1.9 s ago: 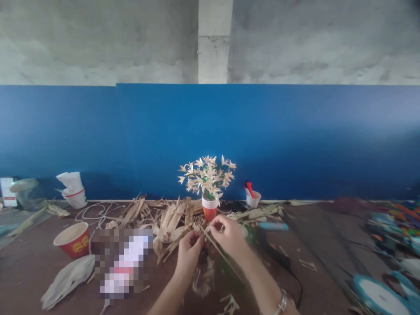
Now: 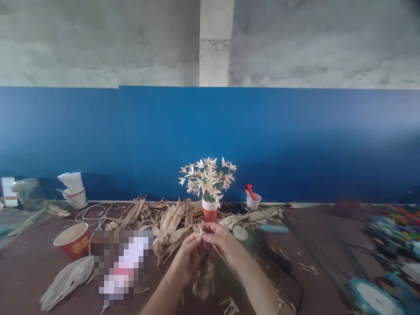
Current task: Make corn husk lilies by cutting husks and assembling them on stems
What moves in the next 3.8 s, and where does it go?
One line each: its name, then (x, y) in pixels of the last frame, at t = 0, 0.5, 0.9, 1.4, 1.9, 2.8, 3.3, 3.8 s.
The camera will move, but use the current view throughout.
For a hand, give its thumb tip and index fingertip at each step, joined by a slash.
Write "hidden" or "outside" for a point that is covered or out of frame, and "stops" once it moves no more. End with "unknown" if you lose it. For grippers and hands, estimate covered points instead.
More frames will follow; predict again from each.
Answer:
right hand: (202, 236)/(199, 228) (201, 240)/(201, 237) (200, 236)/(201, 235) (202, 238)/(202, 234) (204, 238)/(210, 236) (218, 225)/(215, 228) (268, 246)/(267, 236) unknown

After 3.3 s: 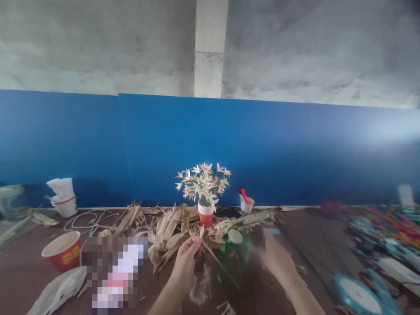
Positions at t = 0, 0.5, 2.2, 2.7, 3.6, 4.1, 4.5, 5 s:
black hot glue gun: (257, 242) hidden (220, 258) (255, 251) (254, 245) stops

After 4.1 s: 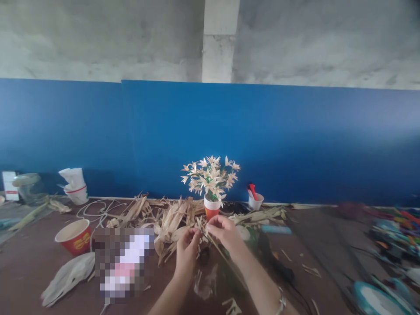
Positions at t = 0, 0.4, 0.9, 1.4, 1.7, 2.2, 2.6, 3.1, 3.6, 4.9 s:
left hand: (201, 229)/(200, 234) (204, 231)/(203, 236) (205, 234)/(204, 237) (204, 236)/(204, 237) (206, 235)/(205, 237) (207, 234)/(206, 240) (208, 236)/(208, 241) (209, 236)/(208, 234) (209, 237)/(208, 236) (204, 238)/(207, 239)

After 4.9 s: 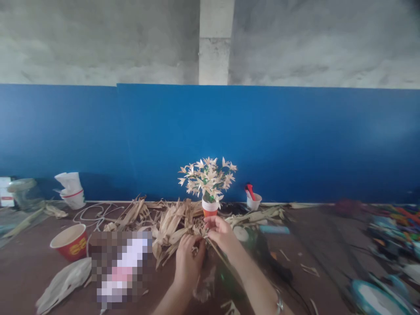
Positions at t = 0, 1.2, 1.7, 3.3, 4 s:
black hot glue gun: (262, 246) (262, 246) (262, 246) hidden (223, 228)
right hand: (210, 235)/(204, 222) (205, 234)/(205, 235) (207, 234)/(208, 234) unknown

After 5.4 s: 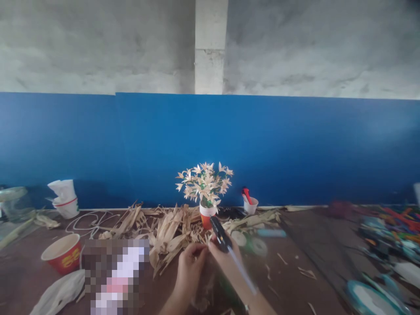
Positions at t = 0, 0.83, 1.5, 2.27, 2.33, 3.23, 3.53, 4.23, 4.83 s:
corn husk lily on a thin stem: (207, 244) (208, 244) (201, 241) (196, 236) (196, 236) (195, 235) (198, 236) (192, 233) (196, 234)
black hot glue gun: (221, 234) (228, 230) (220, 239) (211, 249) (211, 250) (212, 247) (222, 235) (262, 253) (259, 251)
left hand: (207, 248)/(209, 250) (210, 249)/(209, 253) (201, 241)/(201, 245) (197, 238)/(196, 239) (196, 238)/(196, 239) (196, 237)/(196, 238) (199, 240)/(199, 242) (191, 235)/(191, 237) (195, 237)/(195, 240)

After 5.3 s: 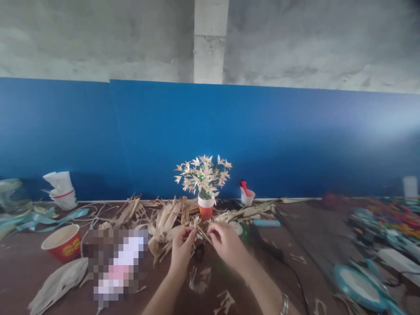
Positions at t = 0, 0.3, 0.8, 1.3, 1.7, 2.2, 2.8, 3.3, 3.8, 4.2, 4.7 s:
corn husk lily on a thin stem: (198, 227) (201, 230) (202, 232) (202, 232) (203, 231) (202, 231) (205, 233) (201, 229) (197, 227) (196, 227) (191, 224)
black-handled scissors: (199, 249) (199, 249) (199, 249) (199, 249) (199, 249) (199, 249) (199, 249) (199, 249) (199, 249) (205, 231) (203, 225)
left hand: (197, 229)/(197, 232) (202, 232)/(201, 234) (203, 234)/(203, 237) (204, 235)/(203, 237) (204, 234)/(203, 237) (201, 233)/(201, 236) (203, 236)/(205, 240) (198, 233)/(200, 236) (195, 230)/(195, 232) (195, 230)/(195, 232) (192, 229)/(192, 230)
right hand: (215, 234)/(208, 235) (211, 229)/(203, 229) (209, 227)/(202, 227) (209, 228)/(202, 226) (209, 228)/(201, 226) (210, 229)/(204, 224) (209, 225)/(209, 232) (216, 226)/(211, 229) (212, 245)/(212, 244) (215, 234)/(208, 229) (215, 227)/(210, 213)

